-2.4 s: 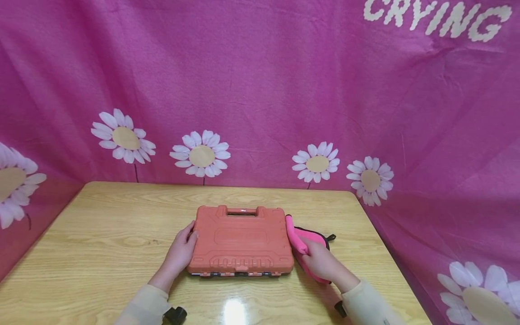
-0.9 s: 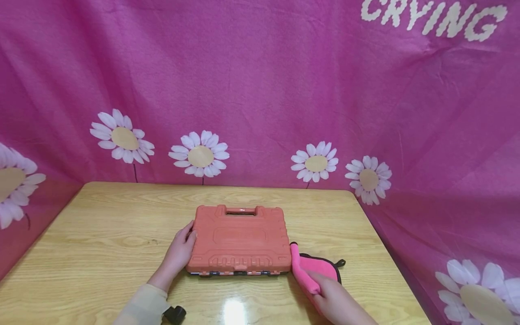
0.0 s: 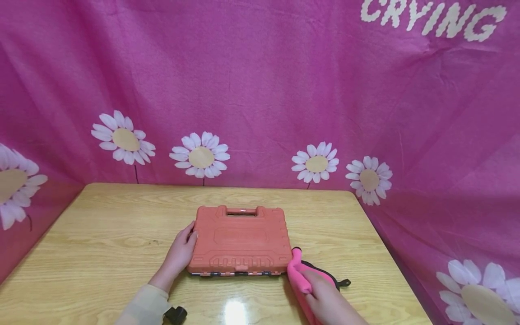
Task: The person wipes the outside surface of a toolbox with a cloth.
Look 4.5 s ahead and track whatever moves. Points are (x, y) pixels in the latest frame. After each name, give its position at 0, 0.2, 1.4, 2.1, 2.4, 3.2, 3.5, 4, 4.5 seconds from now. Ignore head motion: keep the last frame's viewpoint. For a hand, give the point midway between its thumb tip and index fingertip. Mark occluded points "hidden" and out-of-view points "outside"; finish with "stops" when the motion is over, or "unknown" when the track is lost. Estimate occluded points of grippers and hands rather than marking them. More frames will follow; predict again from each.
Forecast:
pink cloth with black trim: (311, 284) (308, 286) (277, 292) (252, 293) (236, 294) (214, 293) stops
right hand: (296, 273) (293, 274) (275, 284) (252, 288) (238, 287) (209, 281) (208, 283) (211, 284) (214, 290)

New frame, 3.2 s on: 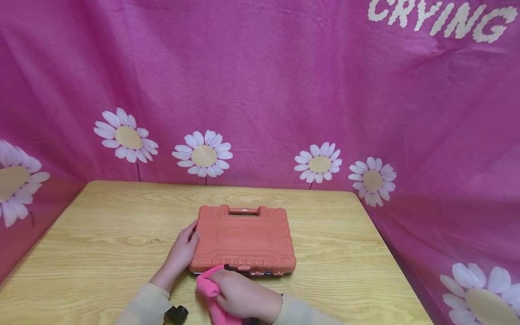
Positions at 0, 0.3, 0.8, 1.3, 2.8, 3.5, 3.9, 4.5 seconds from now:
pink cloth with black trim: (216, 293) (214, 294) (213, 294) (213, 294) (293, 220) (325, 211) (326, 212) (329, 213)
right hand: (211, 281) (210, 283) (213, 284) (216, 290) (311, 203) (342, 199) stops

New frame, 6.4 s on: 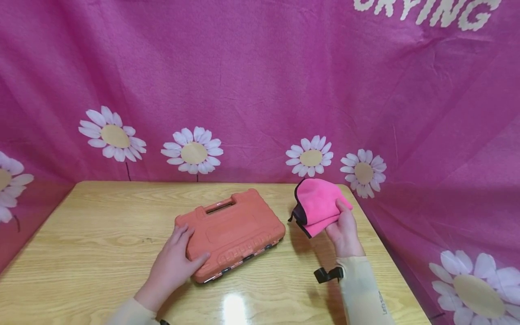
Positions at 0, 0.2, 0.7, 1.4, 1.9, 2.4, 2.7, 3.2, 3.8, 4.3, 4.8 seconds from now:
orange plastic toolbox: (230, 232) (229, 234) (229, 235) (230, 235) (230, 235) (230, 236) (230, 236) (232, 234) (228, 226) (232, 222) (233, 222)
left hand: (207, 236) (208, 240) (215, 251) (195, 225) (201, 225) (203, 229) (203, 230) (208, 236) (212, 238) (219, 236) (220, 236)

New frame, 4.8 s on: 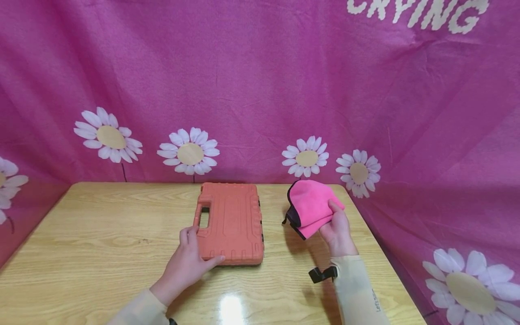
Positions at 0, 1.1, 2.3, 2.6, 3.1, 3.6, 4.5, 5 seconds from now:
pink cloth with black trim: (311, 208) (309, 209) (281, 225) (273, 237) (240, 256) (219, 268) (224, 267) (239, 267)
left hand: (217, 236) (204, 211) (206, 214) stops
right hand: (328, 196) (325, 196) (291, 205) (278, 223) (227, 262) (205, 278) (212, 276) (226, 278)

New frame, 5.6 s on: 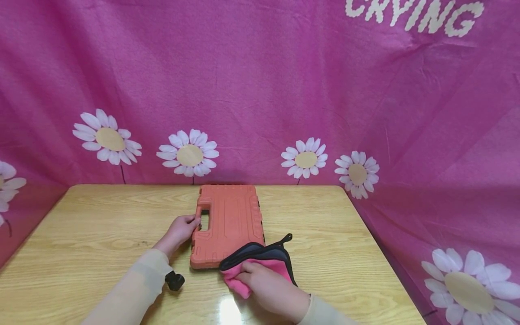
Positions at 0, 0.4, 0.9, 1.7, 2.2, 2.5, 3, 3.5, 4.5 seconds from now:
pink cloth with black trim: (258, 268) (265, 268) (272, 268) (275, 267) (290, 252) (292, 231) (309, 210) (314, 210) (315, 211)
left hand: (206, 217) (206, 217) (207, 217) (206, 217) (207, 216) (206, 216) (205, 214) (205, 214) (208, 235)
right hand: (247, 282) (253, 281) (253, 277) (266, 272) (290, 231) (302, 211) (326, 195) (331, 197) (332, 197)

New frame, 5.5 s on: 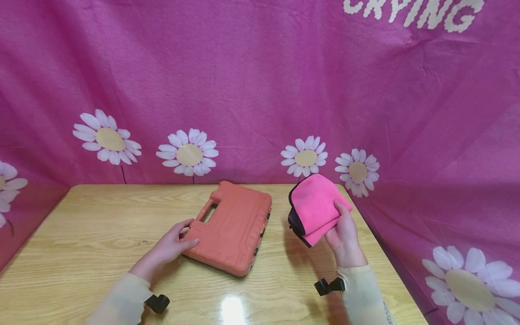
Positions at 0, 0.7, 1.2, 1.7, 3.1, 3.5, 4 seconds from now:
left hand: (203, 226) (201, 220) (190, 227) (195, 237) (192, 222) (192, 218) (193, 214)

